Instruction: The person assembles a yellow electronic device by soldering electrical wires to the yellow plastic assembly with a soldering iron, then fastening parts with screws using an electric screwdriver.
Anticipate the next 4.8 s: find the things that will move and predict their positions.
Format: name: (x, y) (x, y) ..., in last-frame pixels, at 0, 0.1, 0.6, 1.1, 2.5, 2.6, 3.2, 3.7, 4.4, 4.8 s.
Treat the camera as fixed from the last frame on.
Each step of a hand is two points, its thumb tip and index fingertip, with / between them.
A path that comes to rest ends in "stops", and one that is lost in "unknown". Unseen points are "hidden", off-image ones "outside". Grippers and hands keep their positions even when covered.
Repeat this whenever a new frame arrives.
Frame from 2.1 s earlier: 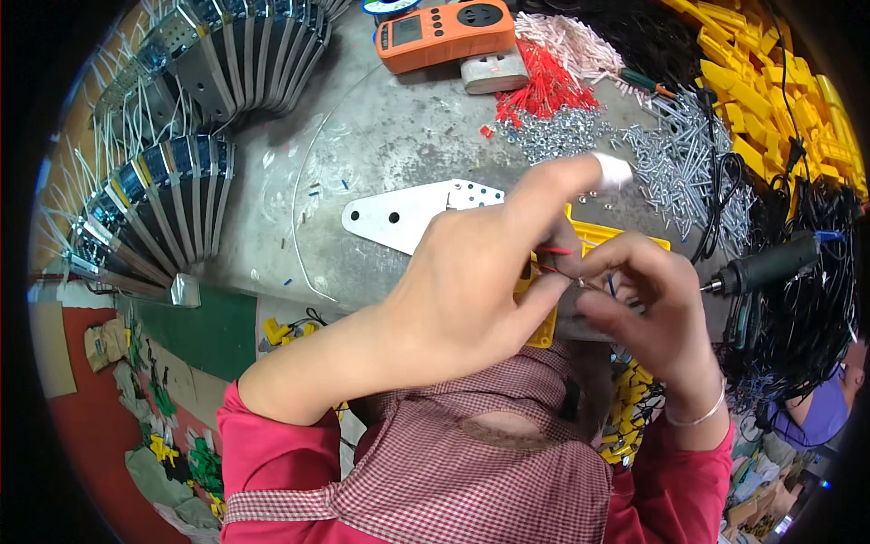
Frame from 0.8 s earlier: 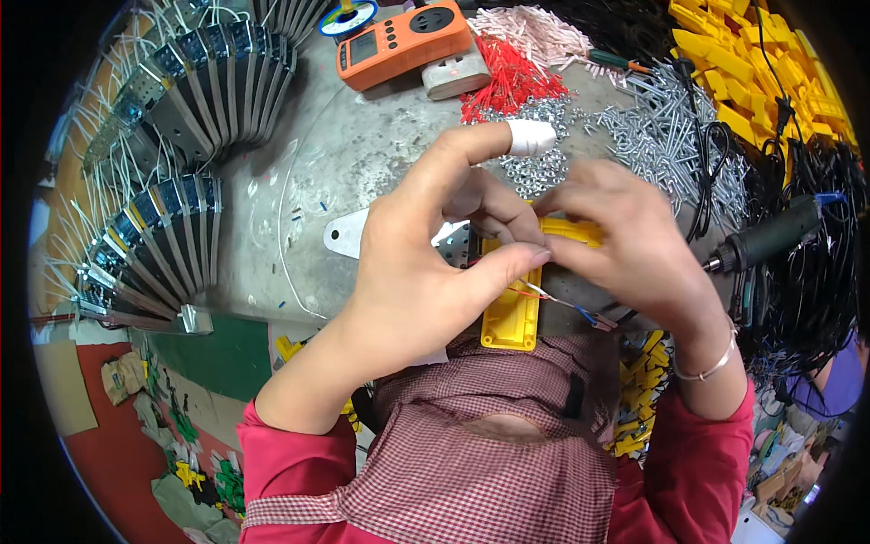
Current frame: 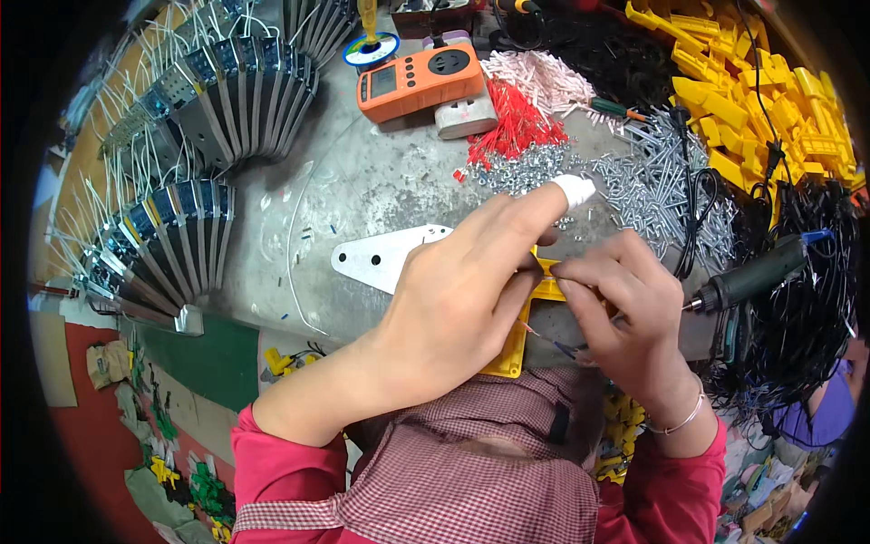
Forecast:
thin solder wire: (290, 238) (290, 238) (290, 238) (290, 238) (290, 238) (290, 238) (290, 238) (292, 226) (298, 205) (326, 165)
left hand: (513, 270)/(566, 187) (515, 275)/(555, 182) (514, 283)/(540, 180) (522, 288)/(551, 186) (526, 287)/(563, 174) (525, 288)/(564, 175) (524, 301)/(572, 215) (314, 346)/(323, 315) (332, 331)/(330, 297) (450, 285)/(476, 271)
right hand: (572, 283)/(568, 269) (567, 284)/(567, 274) (572, 330)/(578, 320) (556, 302)/(557, 285) (568, 297)/(574, 289) (568, 289)/(577, 282) (554, 310)/(567, 301) (656, 290)/(651, 284) (648, 133)/(650, 116) (518, 25)/outside

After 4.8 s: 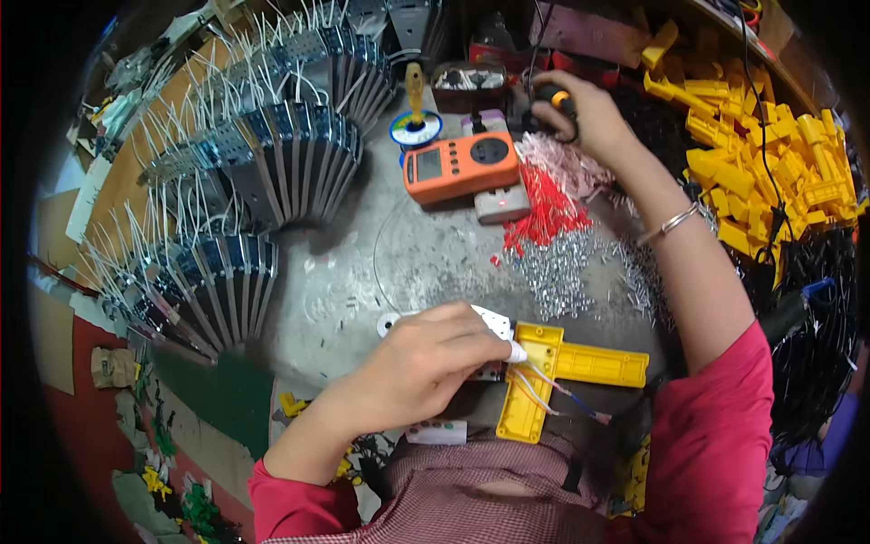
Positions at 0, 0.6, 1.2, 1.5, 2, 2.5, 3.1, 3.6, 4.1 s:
black and orange soldering iron: (555, 99) (711, 333) (704, 332) (700, 336) (696, 339) (725, 352) (689, 364) stops
thin solder wire: (375, 252) (409, 271) (418, 271) (423, 274) (434, 273) (401, 289) (432, 282) (436, 281) hidden
left hand: (480, 360)/(504, 350) (516, 364)/(560, 325) (528, 357)/(567, 309) (527, 359)/(573, 295) (532, 366)/(584, 291) (487, 375)/(528, 299) (520, 386)/(563, 315) (520, 384)/(568, 319) (439, 330)/(443, 267)
right hand: (540, 109)/(536, 79) (772, 274)/(742, 263) (756, 280)/(732, 271) (752, 283)/(729, 276) (749, 287)/(728, 276) (782, 305)/(756, 288) (752, 315)/(729, 293) stops

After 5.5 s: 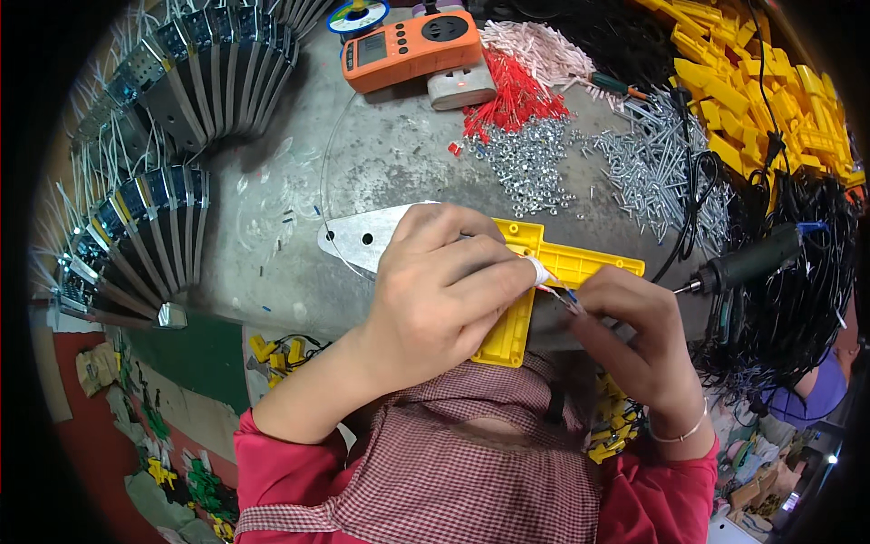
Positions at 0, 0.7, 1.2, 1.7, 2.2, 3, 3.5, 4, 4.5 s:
black power cord: (689, 218) (693, 217) (691, 215) (683, 229) (669, 268) stops
green-handled screwdriver: (616, 86) (616, 86) (616, 86) (616, 86) (611, 71) (681, 242) (636, 249) hidden hidden
left hand: (512, 289)/(527, 267) (500, 295)/(515, 266) (529, 291)/(537, 256) (526, 314)/(542, 289) (499, 291)/(517, 287) (512, 295)/(506, 280) (512, 281)/(514, 269) (707, 241)/(716, 186) (620, 148)/(508, 35)
right hand: (571, 336)/(582, 314) (574, 300)/(584, 292) (567, 284)/(577, 282) (534, 343)/(539, 317) (631, 82)/(619, 57) (757, 151)/(704, 241) (697, 156)/(635, 227) (541, 291)/(513, 294) (685, 187)/(664, 172)

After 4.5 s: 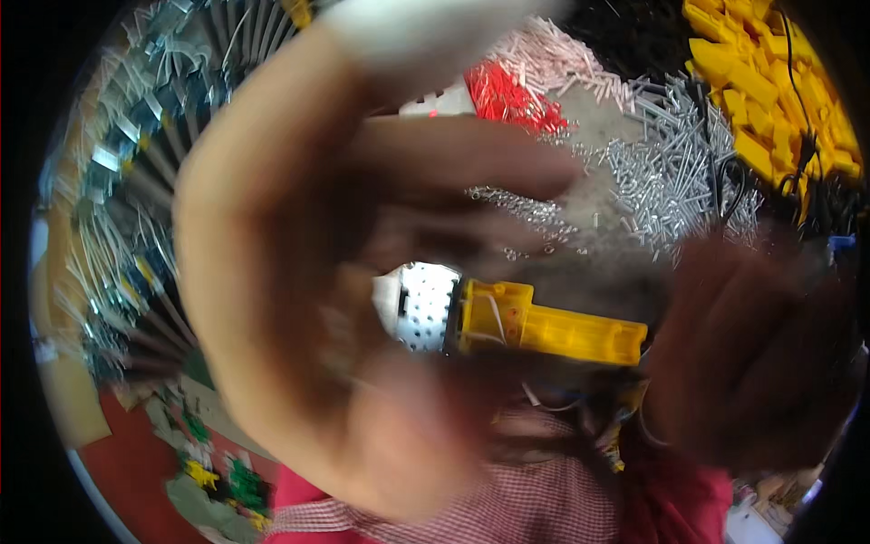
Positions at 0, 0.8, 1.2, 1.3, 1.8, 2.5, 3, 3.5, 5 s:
yellow housing with metal heating plate: (465, 314) (473, 302) (484, 305) (485, 306) (500, 296) (479, 298) stops
black power cord: (720, 204) (720, 204) (709, 259) (718, 249) (728, 248) (729, 233) (729, 259) stops
yellow plastic housing half: hidden hidden hidden (742, 90) (742, 90) (742, 90) (667, 1) (631, 33) (631, 33)
left hand: (575, 298)/(439, 114) (523, 371)/(535, 341) (518, 346)/(551, 303) (514, 333)/(553, 287) (549, 339)/(576, 312) (523, 372)/(565, 330) (505, 375)/(576, 328) (513, 374)/(570, 330) unknown
right hand: (694, 272)/(671, 246) (622, 323)/(592, 291) (670, 355)/(671, 335) (666, 343)/(669, 321) (664, 318)/(662, 298) (667, 300)/(666, 272) (676, 32)/(690, 18) unknown

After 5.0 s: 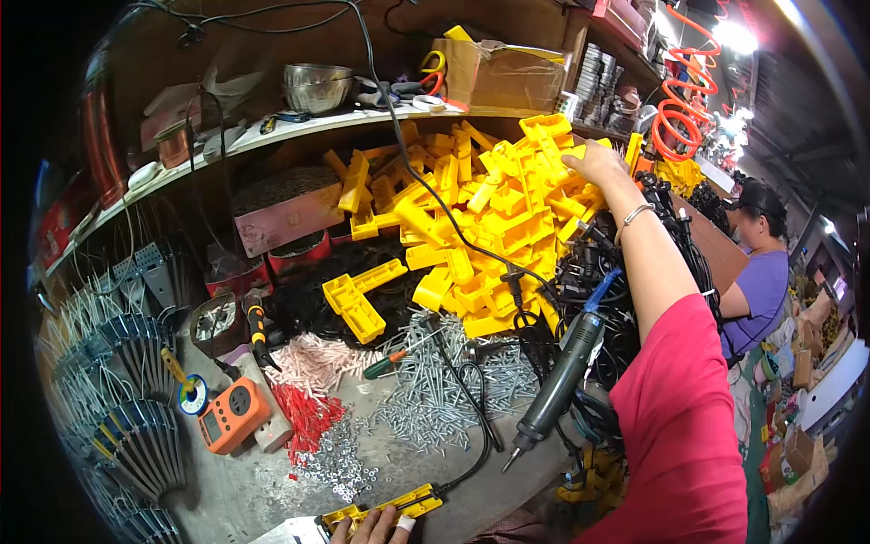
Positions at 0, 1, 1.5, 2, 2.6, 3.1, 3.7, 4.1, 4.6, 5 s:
yellow housing with metal heating plate: (334, 522) (334, 522) (334, 522) (334, 522) (334, 522) (332, 536) (337, 541) (324, 536) (320, 536) (328, 536)
yellow plastic housing cover: (633, 152) (625, 134) (620, 125) (511, 430) (479, 466) (384, 533) (384, 537) (367, 536) (362, 538) (369, 536)
right hand: (567, 157)/(583, 143) (612, 139)/(611, 132) (657, 151)/(664, 141) (491, 435)/(478, 395) (438, 476)/(434, 455) (410, 524)/(378, 500) (405, 524)/(374, 502) (396, 525)/(374, 505) (373, 500)/(377, 492) (385, 506)/(393, 496)

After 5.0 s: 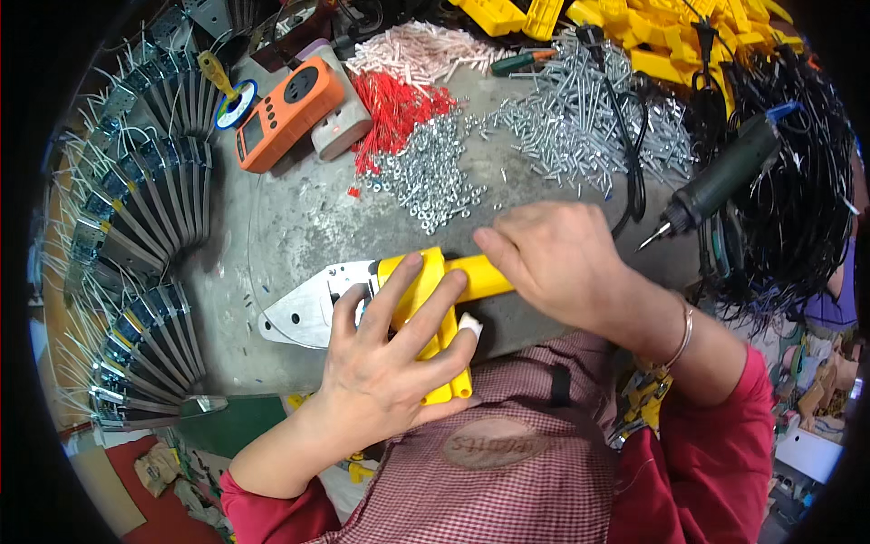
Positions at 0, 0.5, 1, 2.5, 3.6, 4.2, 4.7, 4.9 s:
yellow housing with metal heating plate: (378, 292) (430, 290) (438, 287) (440, 291) (431, 290) stops
yellow plastic housing cover: (435, 299) (486, 291) (491, 289) (490, 287) (484, 283) stops
small silver screw: hidden hidden hidden (512, 208) (464, 253) stops
left hand: (457, 390)/(459, 342) (508, 386)/(507, 342) (514, 387)/(513, 344) (506, 372)/(529, 344) (512, 381)/(514, 337) (506, 375)/(513, 347) (508, 374)/(523, 332) (505, 380)/(524, 324)
right hand: (477, 251)/(490, 240) (589, 206)/(597, 195) (562, 170)/(556, 145) (517, 226)/(514, 215) (594, 283)/(581, 265) (593, 178)/(591, 166) (579, 170)/(584, 158) (580, 333)/(581, 318)

